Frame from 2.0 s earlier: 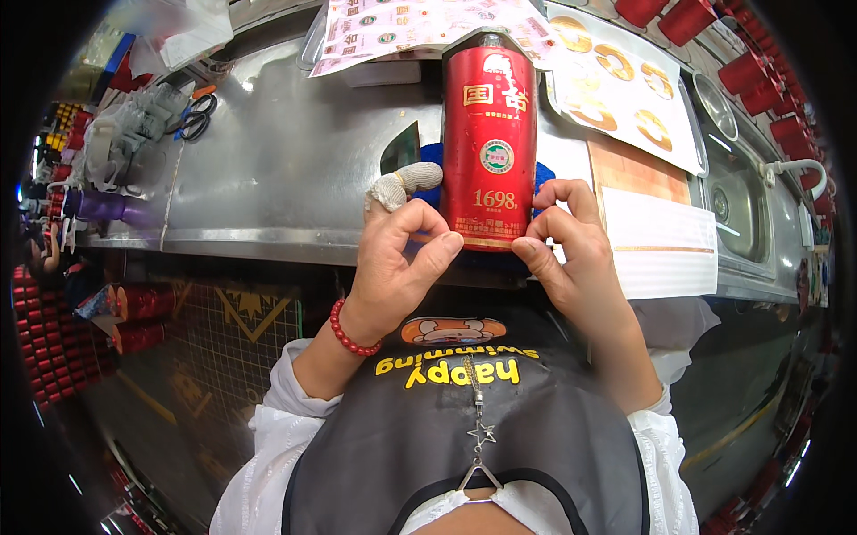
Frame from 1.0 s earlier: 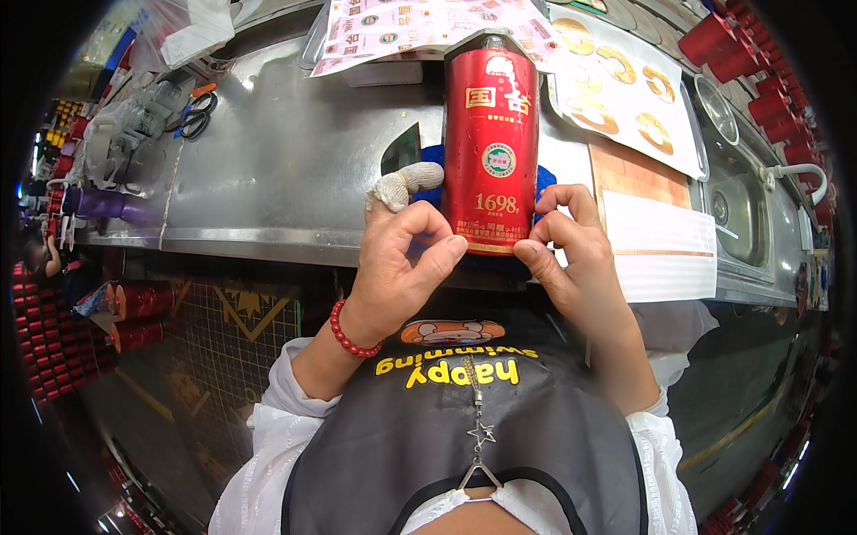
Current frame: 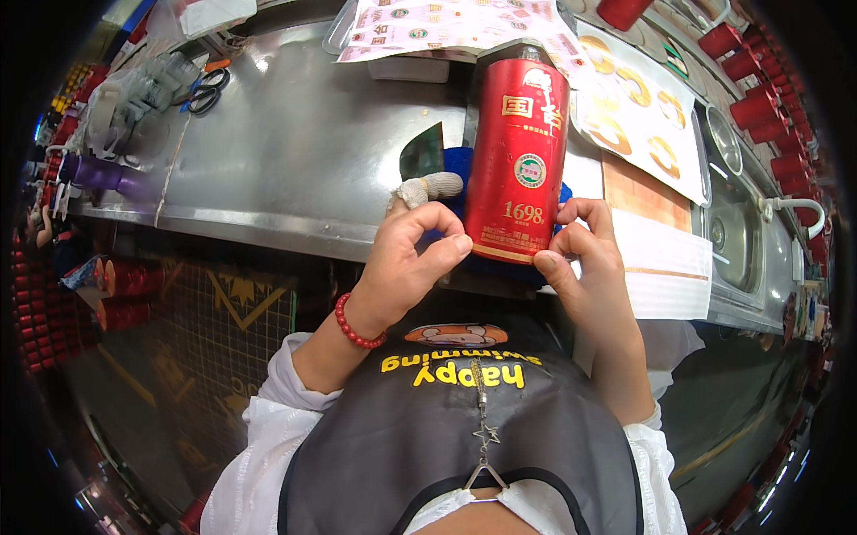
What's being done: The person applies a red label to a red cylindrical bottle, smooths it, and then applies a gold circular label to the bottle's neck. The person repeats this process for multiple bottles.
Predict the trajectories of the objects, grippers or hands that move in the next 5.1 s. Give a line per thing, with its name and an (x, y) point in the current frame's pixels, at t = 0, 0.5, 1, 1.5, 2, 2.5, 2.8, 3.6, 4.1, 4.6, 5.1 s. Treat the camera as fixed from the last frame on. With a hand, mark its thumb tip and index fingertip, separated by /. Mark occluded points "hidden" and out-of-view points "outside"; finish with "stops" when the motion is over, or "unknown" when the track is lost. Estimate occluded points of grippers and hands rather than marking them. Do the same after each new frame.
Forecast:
thin gold label strip: (503, 254) (507, 254) (517, 254) (515, 253) (524, 259) (528, 258) (542, 258) (534, 256) (519, 254) stops
left hand: (465, 244)/(456, 251) (465, 244)/(459, 243) (448, 263)/(459, 233) (457, 270)/(484, 263) (496, 254)/(532, 237) (463, 267)/(486, 281) (487, 268)/(512, 278) (476, 268)/(497, 278) (464, 275)/(489, 279) (461, 276)/(478, 278) (466, 274)/(485, 281)
right hand: (531, 256)/(558, 261) (538, 254)/(560, 259) (538, 255)/(561, 259) (555, 242)/(553, 262) (542, 276)/(557, 271) (564, 271)/(577, 272) (564, 269)/(575, 272) (564, 267)/(576, 274) (560, 266)/(567, 270) (558, 263)/(565, 266) (553, 264)/(561, 266)

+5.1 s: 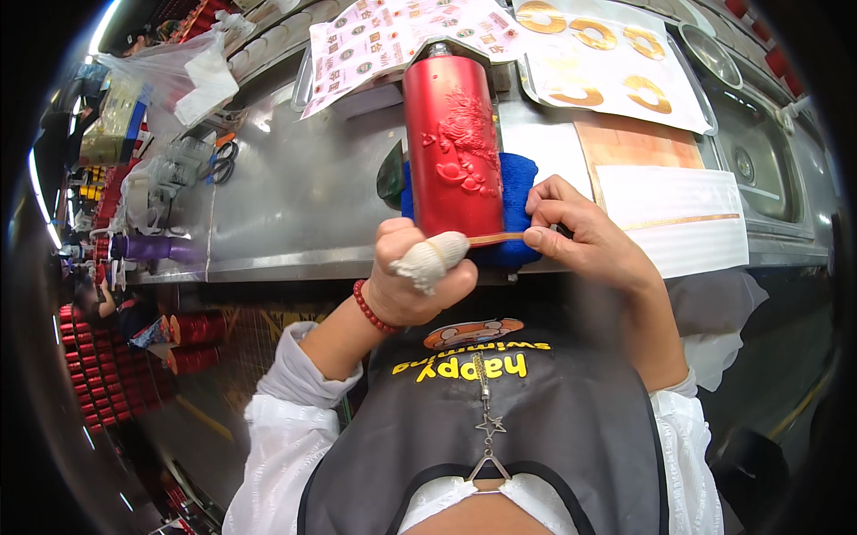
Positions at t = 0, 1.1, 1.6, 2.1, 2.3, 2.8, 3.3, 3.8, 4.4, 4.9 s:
red bottle with gold shoulder: (453, 146) (453, 146) (454, 146) (452, 148) (452, 149) (454, 147) (457, 146) (452, 148) (455, 149) (463, 173)
thin gold label strip: (490, 238) (505, 237) (466, 241) (474, 244) (462, 245) (465, 244) hidden hidden (466, 245) (510, 262)
left hand: (449, 270)/(461, 272) (467, 269)/(485, 272) (438, 246)/(405, 195) (453, 229)/(412, 166) (435, 249)/(389, 192) (449, 252)/(409, 203) (480, 267)/(501, 261) (468, 268)/(488, 266) (437, 241)/(405, 171) (407, 66)/(428, 77)
right hand: (525, 241)/(542, 241) (521, 241)/(538, 241) (512, 250)/(528, 241) (502, 251)/(521, 242) (501, 251)/(520, 242) (501, 252)/(520, 243) (503, 251)/(521, 242) (528, 225)/(533, 194) (550, 227)/(543, 177) (509, 253)/(520, 192)

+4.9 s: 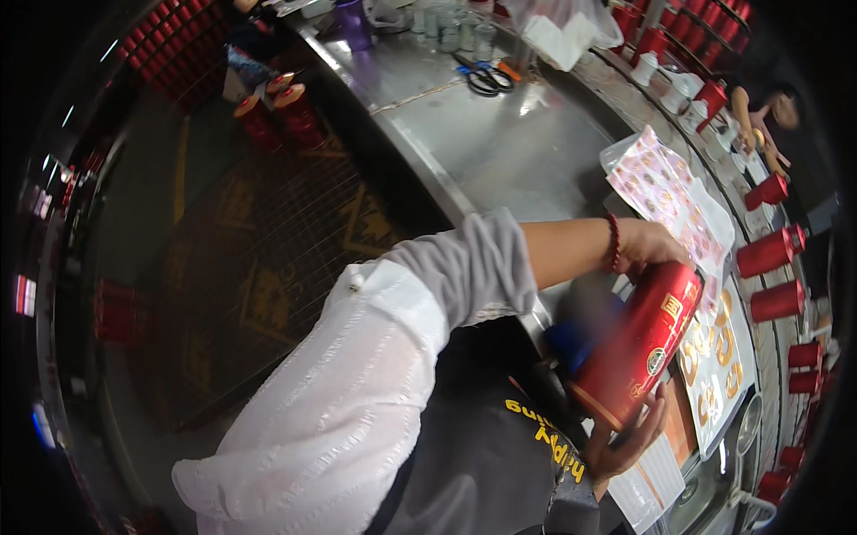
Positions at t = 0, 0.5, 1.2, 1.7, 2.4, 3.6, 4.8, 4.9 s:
red bottle with gold shoulder: (639, 342) (305, 143) (309, 141) (312, 139) (533, 129) (606, 191) (600, 189) (600, 186)
dark green scraper card: hidden (581, 320) (656, 340) (667, 346) hidden hidden hidden hidden
left hand: (688, 266)/(680, 278) (274, 105)/(271, 108) (295, 105)/(288, 101) (302, 110)/(297, 105) (525, 87)/(536, 76) (593, 224)/(612, 194) (590, 205)/(580, 137) (599, 201)/(596, 133)
right hand: (602, 403)/(657, 391) (564, 325)/(584, 286) (652, 328)/(661, 300) (666, 334)/(673, 304) (614, 280)/(648, 210) (597, 228)/(636, 169) stops

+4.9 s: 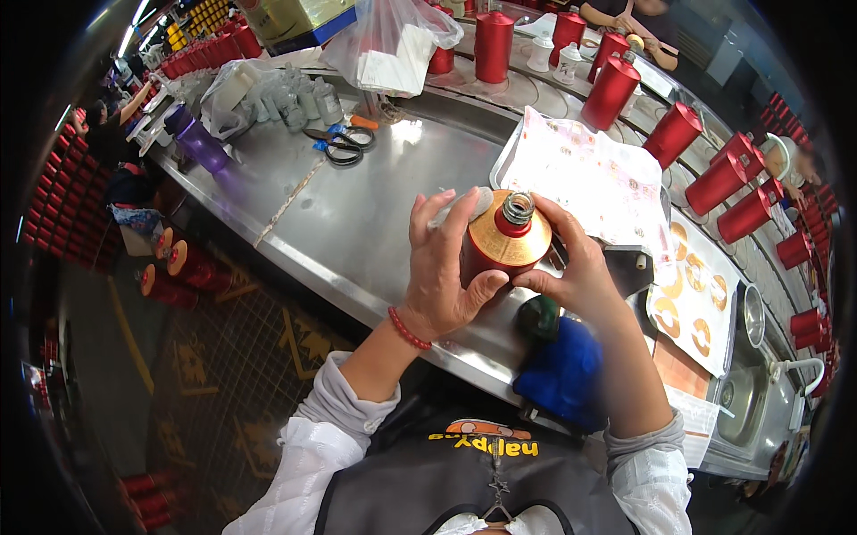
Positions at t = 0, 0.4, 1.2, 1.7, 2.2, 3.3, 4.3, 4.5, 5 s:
red bottle with gold shoulder: (502, 249) (511, 247) (526, 244) (548, 243) (530, 252) (201, 310) (216, 288) (216, 291) (206, 252)
dark green scraper card: hidden hidden (530, 166) (546, 216) (538, 258) (576, 272) (659, 240) (664, 226) hidden
left hand: (507, 275)/(473, 200) (518, 292)/(523, 267) (505, 278)/(458, 193) (513, 227)/(530, 199) (519, 223)/(516, 196) (191, 268)/(184, 273) (199, 259)/(187, 269) (197, 260)/(187, 273) (238, 258)/(221, 245)
right hand: (512, 291)/(535, 199) (515, 278)/(534, 198) (504, 163)/(507, 149) (539, 183)/(540, 182) (541, 266)/(546, 251) (588, 250)/(577, 222) (668, 219)/(653, 203) (674, 209)/(659, 191) (678, 137)/(673, 122)

